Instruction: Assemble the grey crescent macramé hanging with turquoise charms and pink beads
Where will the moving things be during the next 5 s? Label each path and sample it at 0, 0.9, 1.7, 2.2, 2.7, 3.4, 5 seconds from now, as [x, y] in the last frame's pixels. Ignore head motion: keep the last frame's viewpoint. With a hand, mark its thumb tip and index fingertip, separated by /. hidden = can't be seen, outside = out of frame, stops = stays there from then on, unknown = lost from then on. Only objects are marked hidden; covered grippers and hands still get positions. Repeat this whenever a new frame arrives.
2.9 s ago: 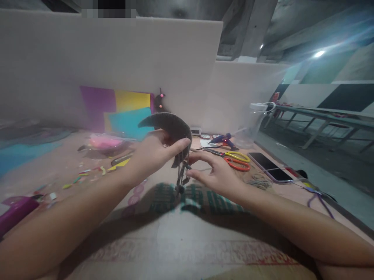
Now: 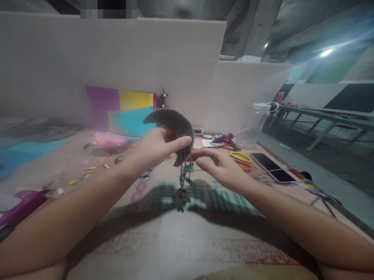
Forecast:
grey crescent macramé hanging with turquoise charms: [180, 128] [161, 115] [186, 137] [191, 136] [187, 140] [189, 142] [190, 177]
left hand: [191, 139]/[185, 148] [171, 125]/[169, 128] [196, 150]/[193, 152] [197, 150]/[197, 145] [196, 152]/[192, 154] [197, 154]/[193, 155] [184, 169]/[186, 170]
right hand: [192, 161]/[187, 159] [196, 154]/[192, 152] [192, 159]/[191, 160] [198, 154]/[199, 159] [196, 156]/[198, 164] [196, 158]/[198, 165] [191, 174]/[198, 182]

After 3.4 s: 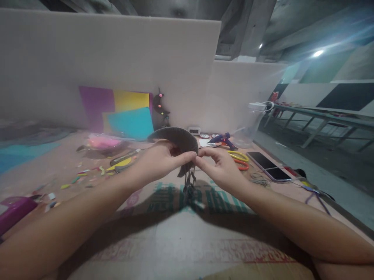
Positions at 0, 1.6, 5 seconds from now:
grey crescent macramé hanging with turquoise charms: [185, 142] [187, 178] [187, 183]
left hand: [193, 154]/[189, 156] [181, 169]/[183, 171] [184, 179]/[184, 181]
right hand: [192, 158]/[195, 165] [188, 175]/[195, 183] unknown

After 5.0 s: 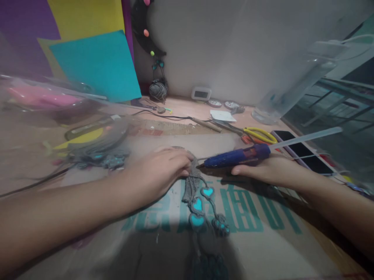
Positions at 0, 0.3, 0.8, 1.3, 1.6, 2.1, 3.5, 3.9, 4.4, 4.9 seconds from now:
left hand: [187, 170]/[188, 172] [187, 172]/[186, 179] [191, 174]/[187, 182] [191, 180]/[185, 189] stops

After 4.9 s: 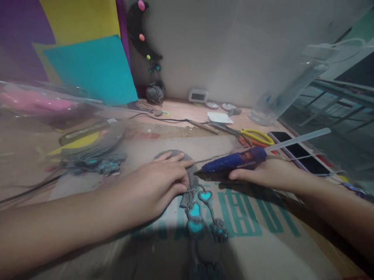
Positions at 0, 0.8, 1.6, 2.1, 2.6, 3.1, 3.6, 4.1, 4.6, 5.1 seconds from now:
grey crescent macramé hanging with turquoise charms: [192, 178] [192, 178] [188, 175] [185, 173] [191, 183] [187, 187] [185, 176] stops
blue hot glue gun: [237, 162] [240, 162] [240, 108] stops
left hand: [186, 184]/[181, 194] [186, 181]/[181, 191] [181, 163]/[180, 169] [179, 156]/[177, 161] [196, 155]/[195, 159] [193, 168]/[199, 171] [185, 161]/[183, 163] [185, 159]/[184, 161] [185, 161]/[185, 162] [183, 159]/[188, 156]
right hand: [226, 175]/[219, 169] [231, 172]/[232, 169] [236, 115]/[240, 116] [249, 120]/[257, 122] [206, 185]/[221, 180] [216, 200]/[215, 202] [207, 194]/[191, 196] [205, 200]/[194, 192] [202, 217]/[194, 204] [201, 216]/[193, 205]

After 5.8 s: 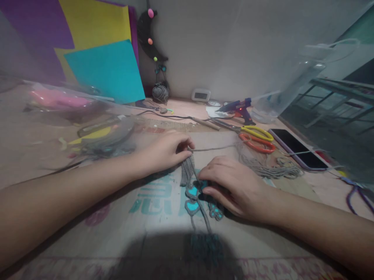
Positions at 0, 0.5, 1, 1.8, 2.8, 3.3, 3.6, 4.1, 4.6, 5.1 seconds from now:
wooden-handled craft tool: [206, 124] [206, 123] [221, 121] [228, 134] [211, 143] [206, 142] [212, 136] [211, 135] [226, 120] [268, 84]
left hand: [190, 153]/[192, 151] [190, 153]/[191, 151] [189, 152]/[192, 151] [190, 153]/[192, 152] [190, 153]/[192, 154] [190, 153]/[192, 155] [190, 152]/[192, 154] [189, 150]/[191, 154] [189, 151]/[192, 152] [197, 130]/[195, 132]
right hand: [205, 194]/[198, 186] [216, 125]/[214, 125] [223, 122]/[219, 121] [224, 146]/[217, 148] [204, 154]/[198, 154] [202, 151]/[197, 150] [202, 149]/[197, 148] [201, 148]/[196, 147] [214, 129]/[213, 129] [253, 97]/[245, 101]

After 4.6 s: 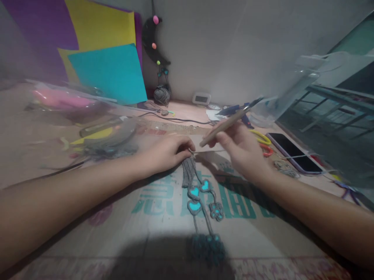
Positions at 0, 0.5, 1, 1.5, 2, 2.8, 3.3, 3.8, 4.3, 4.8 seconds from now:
wooden-handled craft tool: [227, 124] [265, 95] [309, 33] [266, 80] [278, 75] hidden [225, 120] [212, 126] hidden hidden
left hand: [190, 153]/[193, 154] [199, 133]/[197, 135] [219, 118]/[203, 132] [217, 125]/[217, 132] [195, 125]/[215, 120] [182, 125]/[188, 128] [154, 120]/[152, 117] [170, 150]/[164, 145] [180, 74]/[171, 81] [146, 29]/[142, 51]
right hand: [216, 133]/[214, 132] [253, 105]/[245, 108] [299, 28]/[272, 58] unknown

